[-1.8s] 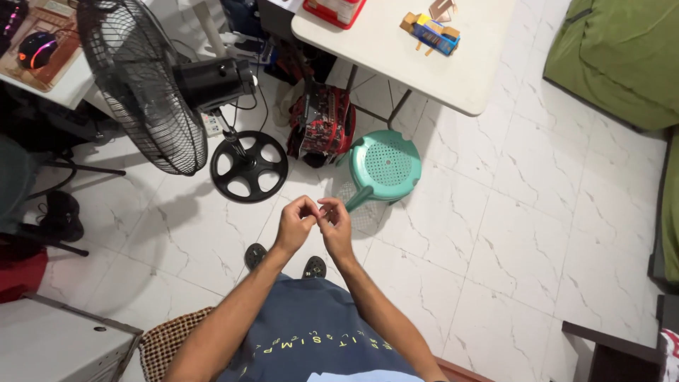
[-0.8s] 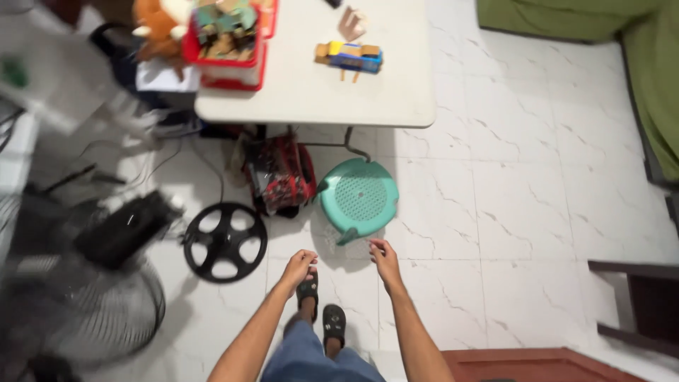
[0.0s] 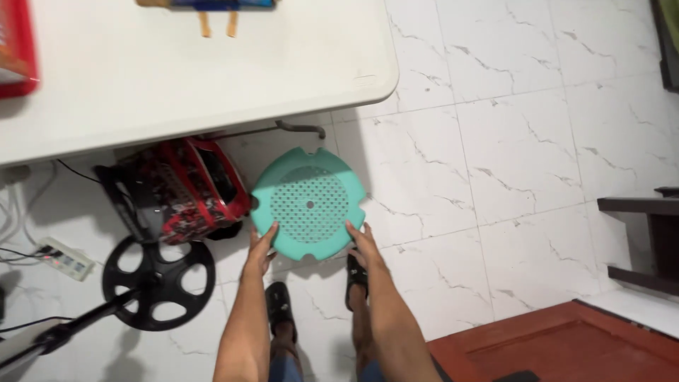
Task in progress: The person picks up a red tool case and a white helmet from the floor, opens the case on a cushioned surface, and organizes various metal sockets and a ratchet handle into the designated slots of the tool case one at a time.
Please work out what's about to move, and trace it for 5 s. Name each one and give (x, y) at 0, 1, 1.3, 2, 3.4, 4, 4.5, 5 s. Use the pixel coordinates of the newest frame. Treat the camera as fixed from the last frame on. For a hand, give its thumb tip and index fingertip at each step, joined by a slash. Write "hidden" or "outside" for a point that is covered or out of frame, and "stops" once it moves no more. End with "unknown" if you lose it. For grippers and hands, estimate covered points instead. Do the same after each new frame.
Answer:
teal plastic stool: (309, 205) (346, 190) (305, 209) (305, 209) hidden hidden hidden hidden
red and black trolley backpack: (180, 191) (180, 191) (180, 191) (92, 204) (174, 201) stops
beige slipper: hidden hidden hidden (68, 151) (68, 151) (77, 148) (94, 157) (103, 187)
left hand: (277, 224)/(256, 223) (320, 218)/(306, 207) (193, 222)/(192, 214) (106, 212)/(113, 198) (91, 192)/(81, 182) (86, 188)/(81, 180) (93, 189)/(84, 180) (114, 192)/(97, 179)
right hand: (345, 224)/(365, 223) (384, 211)/(392, 209) (272, 185)/(274, 173) (176, 177)/(179, 178) (100, 165)/(94, 153) (100, 126)/(93, 107) (97, 139)/(100, 129) (94, 134)/(99, 115)

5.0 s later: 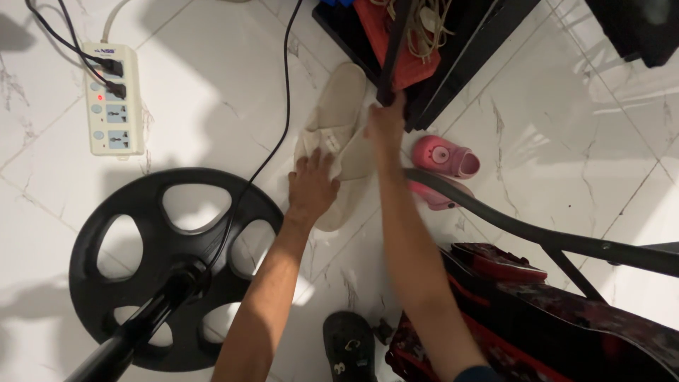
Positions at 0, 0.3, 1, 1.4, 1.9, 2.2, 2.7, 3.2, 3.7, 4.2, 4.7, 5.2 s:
beige slipper: (350, 178) (355, 177) (356, 176) (358, 178) (355, 180) (352, 178) (349, 178) (341, 187) (355, 199) stops
red tool case: (398, 45) (403, 46) (394, 35) (395, 37) (377, 41) (369, 43) (356, 42) (347, 43) (325, 68) (310, 114) (313, 149) (350, 271)
left hand: (337, 184)/(330, 154) (341, 189)/(332, 157) (342, 193)/(332, 157) (342, 195)/(328, 158) (342, 196)/(327, 156) (341, 195)/(326, 157) (336, 194)/(323, 156) (334, 197)/(318, 157) (305, 164)/(288, 144) (291, 165)/(278, 157) (285, 183)/(282, 180) (358, 324)/(329, 287)
right hand: (374, 105)/(396, 90) (390, 97)/(411, 83) (382, 97)/(396, 68) (384, 98)/(436, 68) (382, 94)/(406, 78) (380, 96)/(393, 82) (368, 91)/(381, 93) (357, 76)/(354, 73) (332, 108)/(327, 105) (325, 157)/(320, 152) (335, 199)/(334, 196) (410, 361)/(404, 333)

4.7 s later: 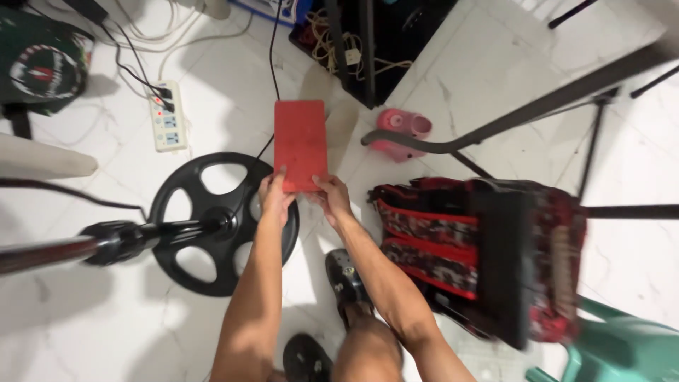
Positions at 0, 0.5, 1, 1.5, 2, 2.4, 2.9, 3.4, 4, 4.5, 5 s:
red tool case: (300, 145) (316, 199) outside hidden hidden hidden hidden hidden hidden hidden hidden
left hand: (281, 169)/(280, 171) (314, 216)/(305, 214) outside unknown
right hand: (317, 178)/(318, 179) (353, 248)/(353, 239) outside unknown

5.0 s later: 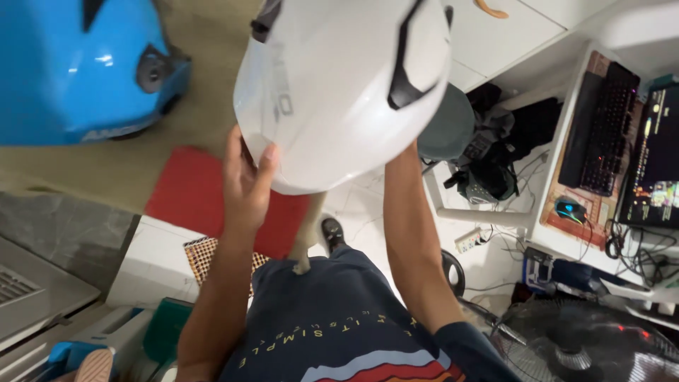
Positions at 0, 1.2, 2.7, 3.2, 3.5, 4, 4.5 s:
red tool case: (221, 204) (221, 204) (221, 204) (186, 180) (257, 177) (321, 107) (326, 96)
white helmet: (342, 87) (426, 131) (461, 137) stops
left hand: (272, 150)/(258, 119) (350, 153)/(351, 155) (264, 149)/(270, 128) (154, 167)/(97, 160) (235, 159)/(188, 131) (287, 78)/(272, 54) (315, 86)/(318, 70)
right hand: (410, 79)/(396, 57) (478, 125)/(463, 114) (347, 125)/(340, 118) (256, 138)/(251, 130) (289, 137)/(282, 138) (322, 119)/(314, 119) (323, 131)/(314, 134)

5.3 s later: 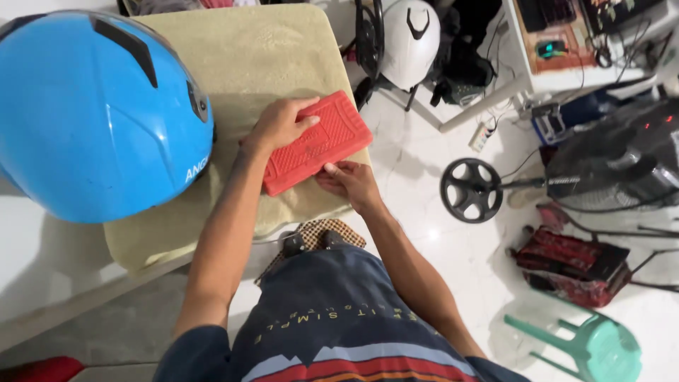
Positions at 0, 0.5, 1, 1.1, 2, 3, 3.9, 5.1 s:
red tool case: (314, 143) (313, 126) (332, 116) (337, 118) (325, 100) (335, 105) (339, 126) (340, 130)
blue helmet: (101, 115) (101, 115) (101, 115) (101, 115) (101, 115) (101, 115) (184, 102) (184, 72)
left hand: (316, 121)/(315, 98) (323, 126)/(325, 96) (308, 159)/(304, 125) (310, 146)/(302, 120) (285, 44)/(274, 39) (303, 84)/(295, 68) (141, 185)/(148, 160) (124, 154)/(128, 145)
right hand: (329, 165)/(324, 169) (337, 155)/(330, 161) (357, 138)/(354, 130) (371, 128)/(368, 121) (385, 127)/(387, 110) (372, 87)/(376, 81) (269, 56)/(264, 50) (381, 82)/(384, 73)

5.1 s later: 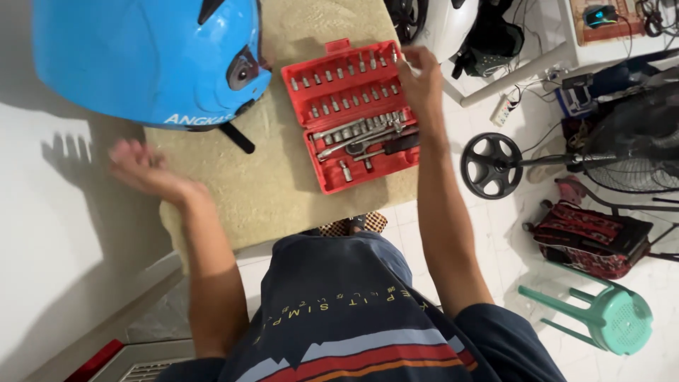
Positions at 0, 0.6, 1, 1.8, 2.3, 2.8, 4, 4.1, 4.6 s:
red tool case: (354, 117) (383, 106) (389, 101) (382, 99) (422, 89) stops
metal extension bar: (350, 142) (350, 142) (350, 142) (368, 125) (324, 114) hidden hidden (352, 123) (352, 123)
metal sliding T-bar: (342, 128) (342, 128) (342, 128) (342, 128) (342, 128) (378, 111) (360, 116) stops
ratchet handle: (377, 140) (377, 140) (377, 140) (377, 140) (432, 120) (419, 126) (450, 111) (450, 111) (457, 106)
left hand: (119, 156)/(124, 146) (332, 117)/(320, 107) (347, 114)/(339, 98) (374, 134)/(364, 123) (330, 124)/(319, 127) (362, 121)/(357, 109) (322, 129)/(317, 125) (360, 128)/(354, 124) (401, 123)/(399, 118)
right hand: (399, 58)/(402, 48) (436, 82)/(433, 71) (434, 83)/(424, 75) (415, 72)/(422, 63) (408, 124)/(415, 111) (409, 122)/(416, 115) (362, 116)/(353, 100) (407, 107)/(403, 96) (445, 130)/(446, 118)

